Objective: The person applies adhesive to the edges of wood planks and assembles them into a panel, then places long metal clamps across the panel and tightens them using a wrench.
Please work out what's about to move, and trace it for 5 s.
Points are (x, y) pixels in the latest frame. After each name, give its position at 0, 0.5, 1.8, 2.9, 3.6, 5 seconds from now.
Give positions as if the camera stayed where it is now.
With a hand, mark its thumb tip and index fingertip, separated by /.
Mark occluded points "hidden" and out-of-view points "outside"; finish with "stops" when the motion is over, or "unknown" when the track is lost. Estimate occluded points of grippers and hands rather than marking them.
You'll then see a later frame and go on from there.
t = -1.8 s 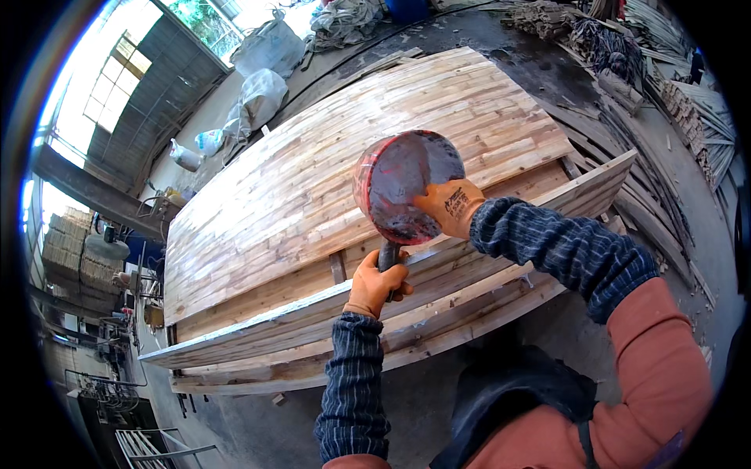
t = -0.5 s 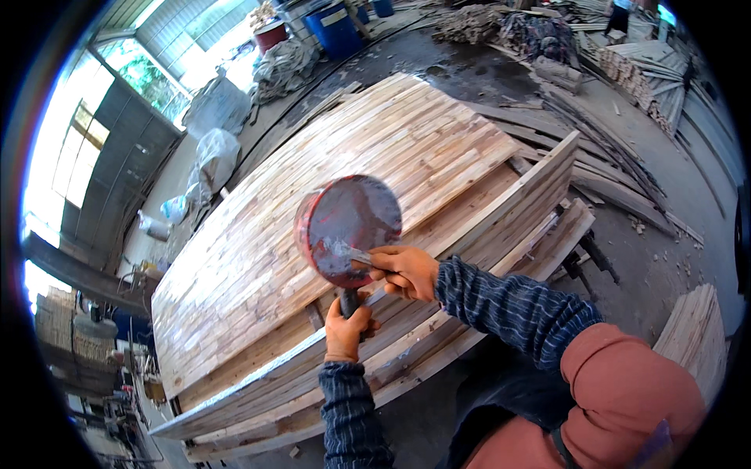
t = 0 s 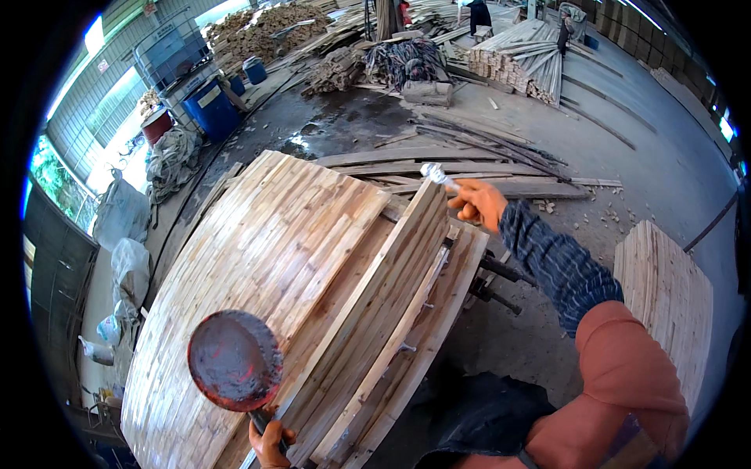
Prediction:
small glue brush: (446, 181) (445, 170) (428, 207) (430, 182) (402, 241) (386, 236)
left hand: (276, 419)/(269, 408) (273, 423)/(266, 423) (274, 426)/(270, 414) stops
right hand: (460, 191)/(450, 185) (468, 182)/(451, 167) (448, 211)/(437, 204) (447, 183)/(434, 176) (426, 247)/(410, 240) (410, 234)/(394, 231)

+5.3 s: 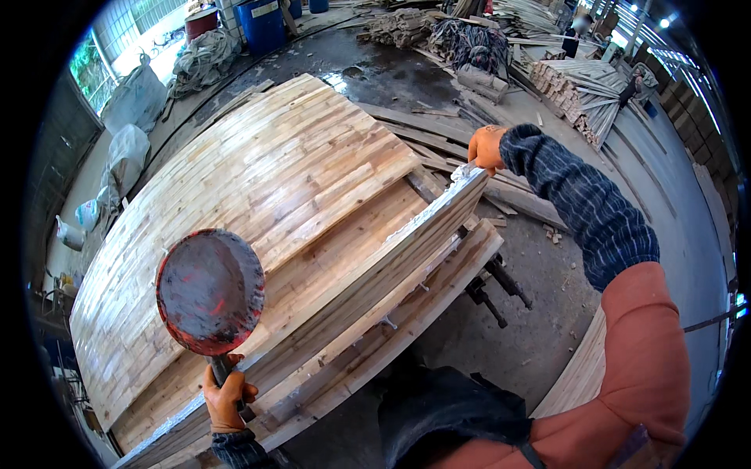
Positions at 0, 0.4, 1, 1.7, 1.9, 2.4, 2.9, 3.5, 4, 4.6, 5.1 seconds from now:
red glue ladle with black handle: (210, 293) (211, 293) (213, 281) (212, 286) (214, 286) (212, 282) (208, 284) (199, 282) (202, 278) stops
small glue brush: (467, 170) (436, 203) (367, 271) (440, 191) (422, 206) (338, 306) (279, 309) (224, 309) (204, 317) (315, 311) (381, 257)
left hand: (235, 373)/(234, 359) (237, 375)/(236, 361) (235, 362)/(235, 348) (237, 368)/(236, 354) (240, 368)/(239, 355) (238, 363)/(239, 349) (243, 363)/(242, 350) (238, 361)/(239, 346) (240, 358)/(238, 350) (234, 357)/(236, 341) (236, 358)/(237, 344)
right hand: (480, 164)/(474, 165) (459, 200)/(445, 197) (392, 292)/(376, 268) (449, 179)/(448, 181) (438, 195)/(433, 198) (367, 318)/(346, 295) (257, 290)/(260, 282) (231, 316)/(239, 311) (210, 322)/(208, 326) (339, 319)/(330, 301) (403, 274)/(393, 250)

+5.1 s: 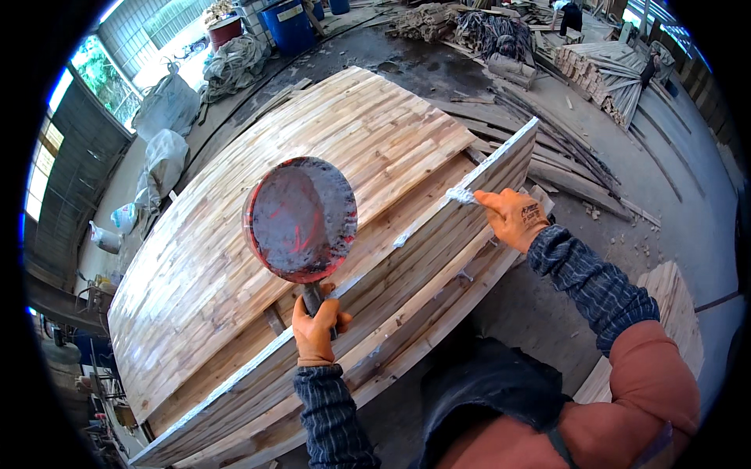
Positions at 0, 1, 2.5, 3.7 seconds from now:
small glue brush: (469, 198) (454, 213) (446, 224) hidden
right hand: (490, 211)/(479, 192) (475, 232)/(466, 214) (468, 240)/(460, 220) (363, 215)/(360, 202)

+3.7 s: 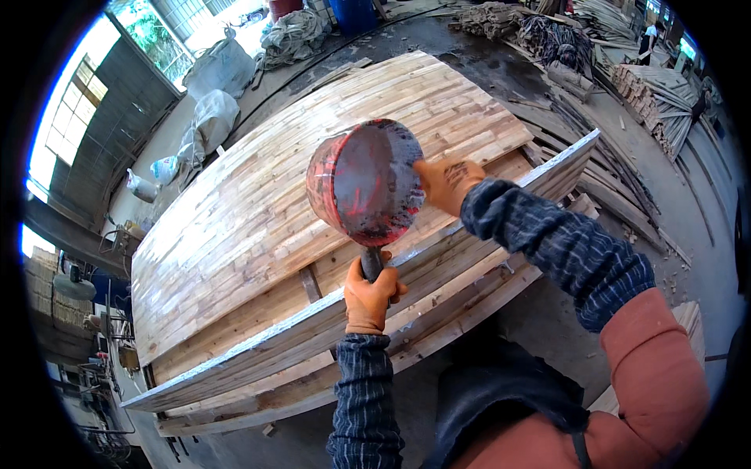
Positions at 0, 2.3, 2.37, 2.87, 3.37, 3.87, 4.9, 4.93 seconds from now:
small glue brush: hidden (470, 219) (463, 224) (488, 215) (428, 256) (410, 261) hidden hidden
right hand: (425, 185)/(423, 174) (498, 240)/(486, 219) (487, 249)/(474, 227) (502, 243)/(492, 220) (448, 284)/(438, 258) (442, 283)/(431, 258) (409, 187)/(408, 158) (420, 188)/(419, 157)

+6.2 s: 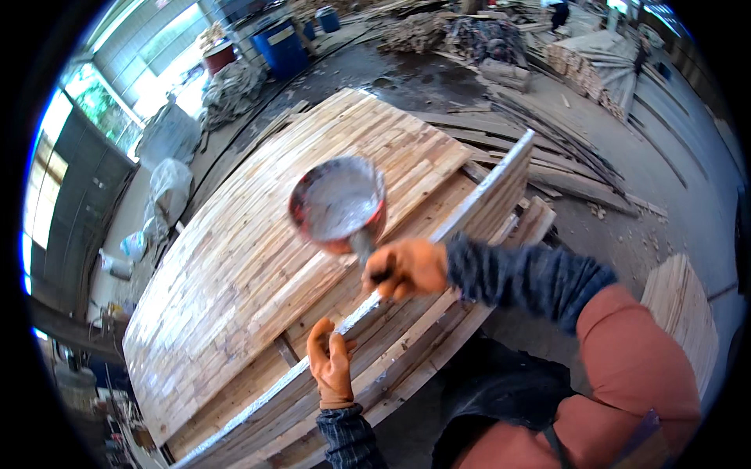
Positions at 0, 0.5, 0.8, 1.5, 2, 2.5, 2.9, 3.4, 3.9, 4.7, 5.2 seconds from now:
red glue ladle with black handle: (339, 208) (367, 160) stops
wide laminated wood board: (340, 354) (352, 353) (346, 343) (366, 299) (333, 333) (363, 331) (357, 348) (313, 377) stops
long narrow wood plank: (361, 382) (361, 382) (361, 382) (361, 382) (361, 382) (361, 382) (361, 382) (361, 382) (330, 439) (316, 442) (328, 433)
left hand: (333, 337)/(326, 324) (343, 339)/(320, 326) (324, 332)/(304, 321) (313, 294)/(304, 290) (339, 382)/(334, 404) (356, 404)/(364, 403) (374, 395)/(366, 397) (338, 395)/(332, 403) (324, 453)/(329, 457) (307, 444)/(312, 449) (318, 446)/(323, 443)
right hand: (367, 264)/(366, 278) (377, 162)/(382, 164) (470, 58)/(463, 53) (502, 178)/(507, 184) (511, 174)/(515, 180) (511, 186)/(518, 192) (516, 203)/(516, 196) (501, 181)/(500, 171) (480, 331)/(485, 348) (477, 305)/(475, 312) (459, 325)/(458, 339)

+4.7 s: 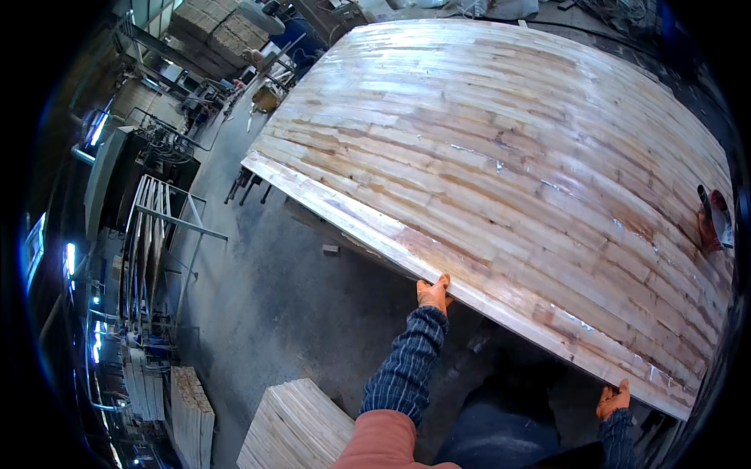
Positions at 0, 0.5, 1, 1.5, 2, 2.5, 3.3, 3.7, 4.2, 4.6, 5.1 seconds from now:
long narrow wood plank: (446, 274) (475, 287) (487, 290) (551, 326) (590, 347) (578, 343) (546, 336) (531, 321) stops
left hand: (450, 270)/(439, 274) (446, 280)/(446, 280) (444, 288)/(454, 288) (528, 348)/(521, 355) (574, 363)/(577, 370) (577, 361)/(575, 370) (583, 368)/(577, 372) (575, 388)/(569, 386) (516, 398)/(513, 395) (563, 403)/(557, 400) (600, 394)/(602, 378)
right hand: (628, 378)/(619, 378) (613, 370)/(598, 374) (606, 371)/(588, 380) (678, 409)/(683, 412) (679, 402)/(684, 398) (676, 401)/(681, 398) (678, 405)/(684, 398) (654, 397)/(668, 383) (641, 393)/(643, 376) (649, 373)/(648, 359) (652, 384)/(662, 363)

